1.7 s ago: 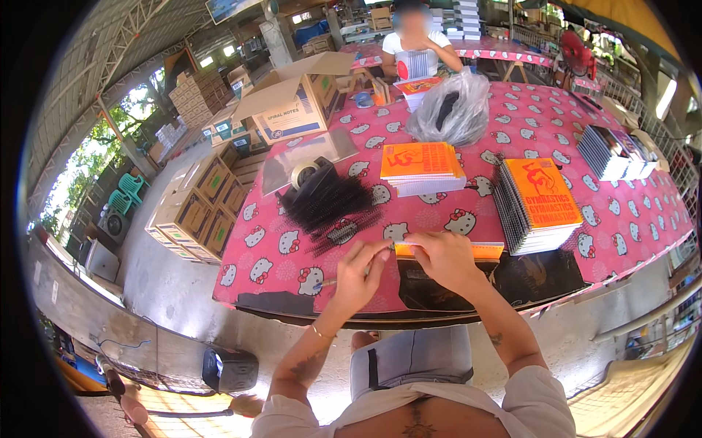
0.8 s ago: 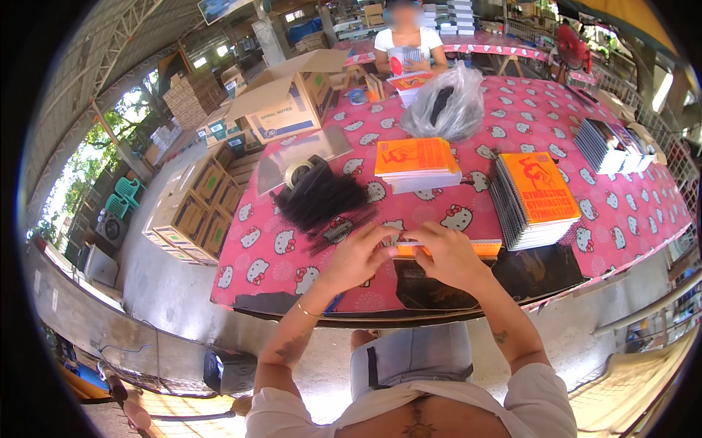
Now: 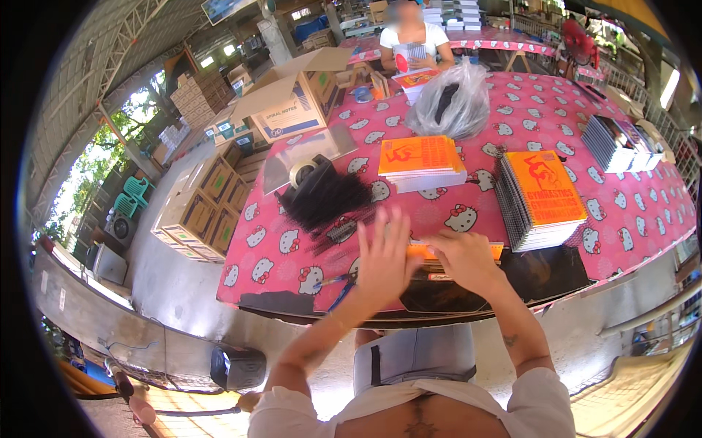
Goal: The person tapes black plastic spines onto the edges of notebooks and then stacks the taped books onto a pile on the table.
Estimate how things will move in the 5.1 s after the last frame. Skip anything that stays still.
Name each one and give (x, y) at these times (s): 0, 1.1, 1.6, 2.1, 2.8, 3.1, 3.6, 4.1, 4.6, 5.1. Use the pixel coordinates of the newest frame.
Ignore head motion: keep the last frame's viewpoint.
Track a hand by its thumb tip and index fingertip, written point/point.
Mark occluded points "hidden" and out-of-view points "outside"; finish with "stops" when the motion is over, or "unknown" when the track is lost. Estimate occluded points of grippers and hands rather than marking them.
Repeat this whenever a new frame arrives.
orange gymnastics notebook: (439, 253) (439, 256) (428, 252) (410, 250) (420, 252) (423, 250) (555, 188) (542, 183) stops
orange gymnastics notebook: (417, 154) (417, 154) (417, 154) (417, 154) (417, 154) (417, 154) (417, 154) (417, 154) (429, 155) (447, 201)
black spiral coil: (389, 245) (417, 246) (422, 242) (415, 241) (421, 245) (423, 245) (586, 161) (514, 199) (521, 189) hidden
left hand: (419, 253)/(394, 215) (442, 275)/(433, 235) (448, 281)/(443, 234) (456, 284)/(451, 237) (465, 256)/(461, 248) (456, 258)/(450, 244) (554, 141)/(556, 119) (538, 149)/(528, 145) (467, 140)/(464, 129) (452, 174)/(459, 162)
right hand: (433, 253)/(425, 242) (469, 260)/(472, 228) (462, 259)/(460, 250) (457, 262)/(453, 251) (479, 249)/(474, 244) (471, 247)/(478, 245) (579, 183)/(577, 152) (546, 200)/(560, 185) (545, 203)/(551, 197) (489, 226)/(495, 208)

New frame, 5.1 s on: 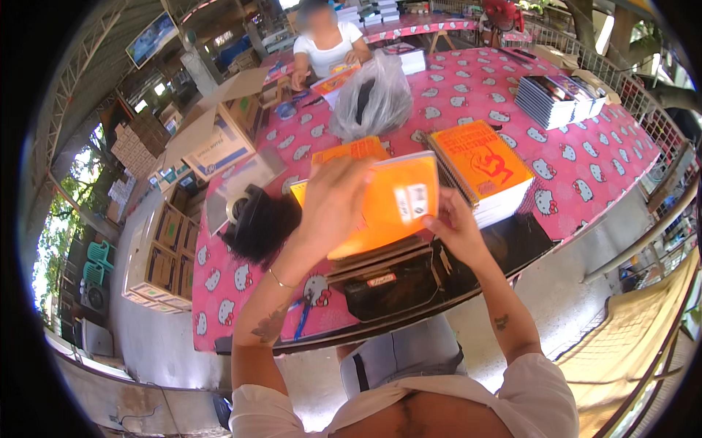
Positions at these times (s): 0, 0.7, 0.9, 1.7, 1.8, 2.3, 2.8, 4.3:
orange gymnastics notebook: (373, 205) (376, 261) (394, 254) (401, 252) (401, 252) (403, 251) (398, 252) (381, 257)
black spiral coil: hidden hidden (287, 255) (303, 287) (302, 287) (300, 288) (300, 277) (332, 260)
left hand: (366, 178)/(370, 164) (327, 280)/(314, 264) (310, 242)/(303, 233) (325, 281)/(323, 270) (324, 281)/(319, 270) (323, 280)/(318, 271) (333, 269)/(330, 255) (381, 296)/(355, 263)
right hand: (423, 219)/(427, 198) (408, 259)/(415, 228) (420, 257)/(427, 229) (345, 265)/(344, 259) (346, 266)/(344, 260) (345, 265)/(345, 260) (347, 265)/(346, 258) (394, 260)/(380, 249)

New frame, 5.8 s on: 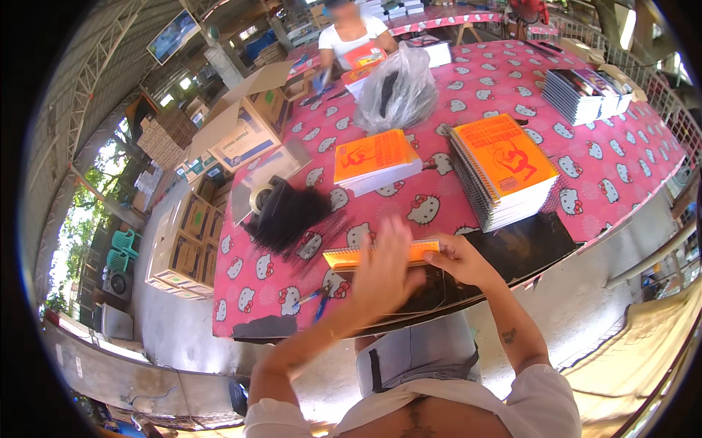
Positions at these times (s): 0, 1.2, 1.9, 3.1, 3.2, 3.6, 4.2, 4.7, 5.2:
orange gymnastics notebook: (378, 255) (378, 259) (501, 150) stops
orange gymnastics notebook: (372, 154) (372, 154) (372, 154) (427, 219) (424, 227) (399, 255) (431, 240) stops
black spiral coil: (373, 247) (376, 250) (465, 161) hidden hidden hidden hidden hidden hidden
black spiral coil: hidden hidden hidden hidden hidden hidden (333, 239) (313, 253) (332, 272)
left hand: (419, 260)/(397, 217) (418, 252)/(410, 243) (466, 175)/(484, 165) (382, 210)/(390, 195) (382, 221)/(391, 207) (369, 270)/(369, 252) (353, 224)/(352, 219) (330, 244)/(330, 233) (352, 258)/(352, 255)
right hand: (422, 258)/(417, 247) (434, 249)/(435, 244) (540, 186)/(548, 160) (454, 243)/(460, 224) (449, 247)/(452, 234) (424, 272)/(431, 240) (451, 251)/(464, 218) (373, 249)/(372, 244) (371, 251)/(371, 246)

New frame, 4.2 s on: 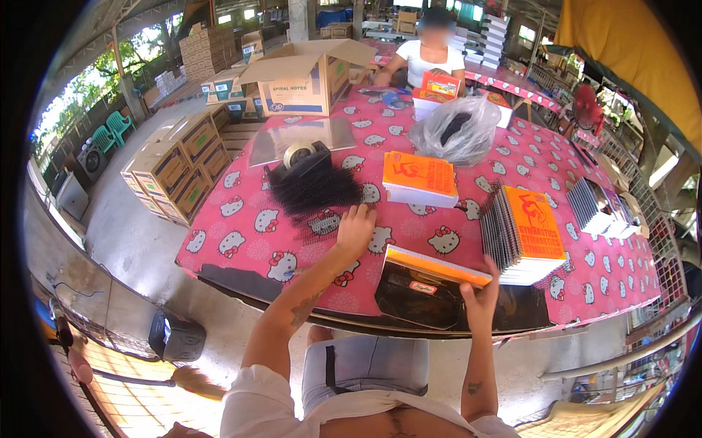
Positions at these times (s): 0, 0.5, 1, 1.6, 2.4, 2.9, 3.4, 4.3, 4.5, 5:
orange gymnastics notebook: (437, 268) (440, 268) (442, 269) (439, 268) (433, 267) (430, 267) (433, 269) (406, 262) stops
black spiral coil: (346, 226) (347, 231) (353, 257) (362, 247) (368, 248) (385, 249) (395, 254) (406, 253) stops
left hand: (371, 221)/(372, 216) (368, 230)/(374, 221) (380, 253)/(379, 249) (392, 255)/(394, 240) (407, 265)/(393, 219) (406, 282)/(409, 243) (413, 301)/(419, 258) (426, 278)/(427, 233) (436, 270)/(432, 219) (436, 286)/(439, 254)
right hand: (464, 284)/(481, 262) (404, 254)/(405, 248) (403, 254)/(405, 250) (414, 256)/(415, 247) (425, 262)/(422, 256) (440, 267)/(434, 254) (457, 281)/(475, 250) (432, 279)/(430, 273) stops

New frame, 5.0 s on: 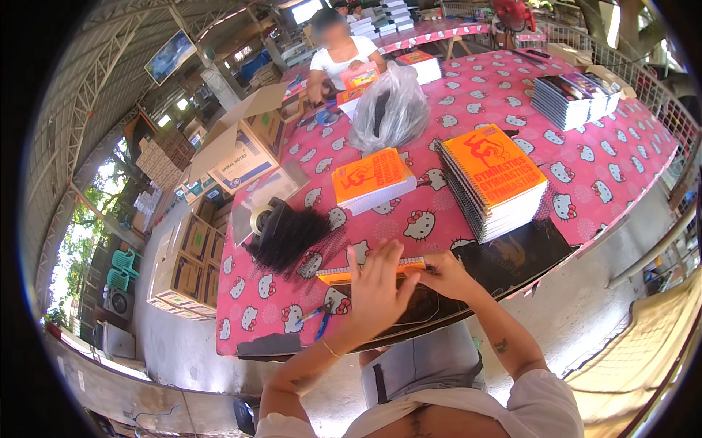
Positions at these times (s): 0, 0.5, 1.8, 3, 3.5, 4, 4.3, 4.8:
orange gymnastics notebook: (371, 272) (371, 273) (498, 160) (491, 162) stops
orange gymnastics notebook: (371, 174) (371, 174) (374, 172) (393, 266) (415, 264) (419, 256) stops
black spiral coil: (367, 266) (370, 266) (465, 176) hidden hidden hidden hidden hidden
black spiral coil: hidden hidden hidden hidden (313, 258) (307, 262) (312, 280) (324, 288)
left hand: (416, 280)/(403, 249) (410, 265)/(405, 261) (390, 171)/(388, 164) (367, 279)/(356, 258) (326, 253)/(318, 250) (317, 260)/(318, 261) (331, 285)/(327, 270) (344, 282)/(338, 273)
right hand: (409, 275)/(406, 264) (424, 266)/(425, 261) (480, 208)/(492, 178) (415, 279)/(422, 243) (433, 269)/(441, 245) (359, 279)/(353, 260) (359, 273)/(361, 267) (357, 274)/(361, 270)

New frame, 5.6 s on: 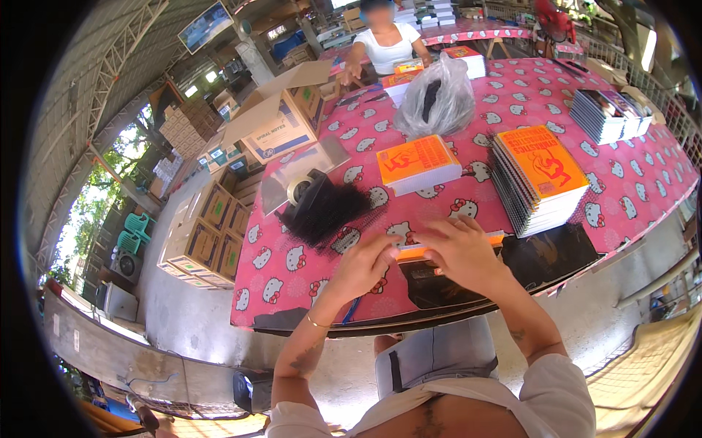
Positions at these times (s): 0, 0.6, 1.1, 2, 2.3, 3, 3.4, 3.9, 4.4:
black spiral coil: (375, 251) (387, 246) (384, 242) (384, 242) (384, 242) (384, 242) (384, 242) (384, 242) (399, 244)
bundle of black spiral coils: (321, 206) (321, 206) (323, 209) (310, 185) (317, 181) (285, 104) (342, 141) (357, 143) (357, 143)
left hand: (399, 252)/(393, 245) (431, 266)/(403, 227) (344, 223)/(316, 203) (316, 190)/(306, 178) (319, 197)/(303, 178) (293, 105)/(291, 110) (351, 136)/(338, 138) (343, 129)/(327, 129) (405, 256)/(401, 245)
right hand: (426, 247)/(424, 238) (434, 248)/(431, 243) (435, 250)/(430, 241) (435, 252)/(428, 242) (436, 251)/(429, 241) (436, 250)/(430, 239) (434, 259)/(426, 248) (437, 263)/(423, 248) (431, 251)/(432, 244)

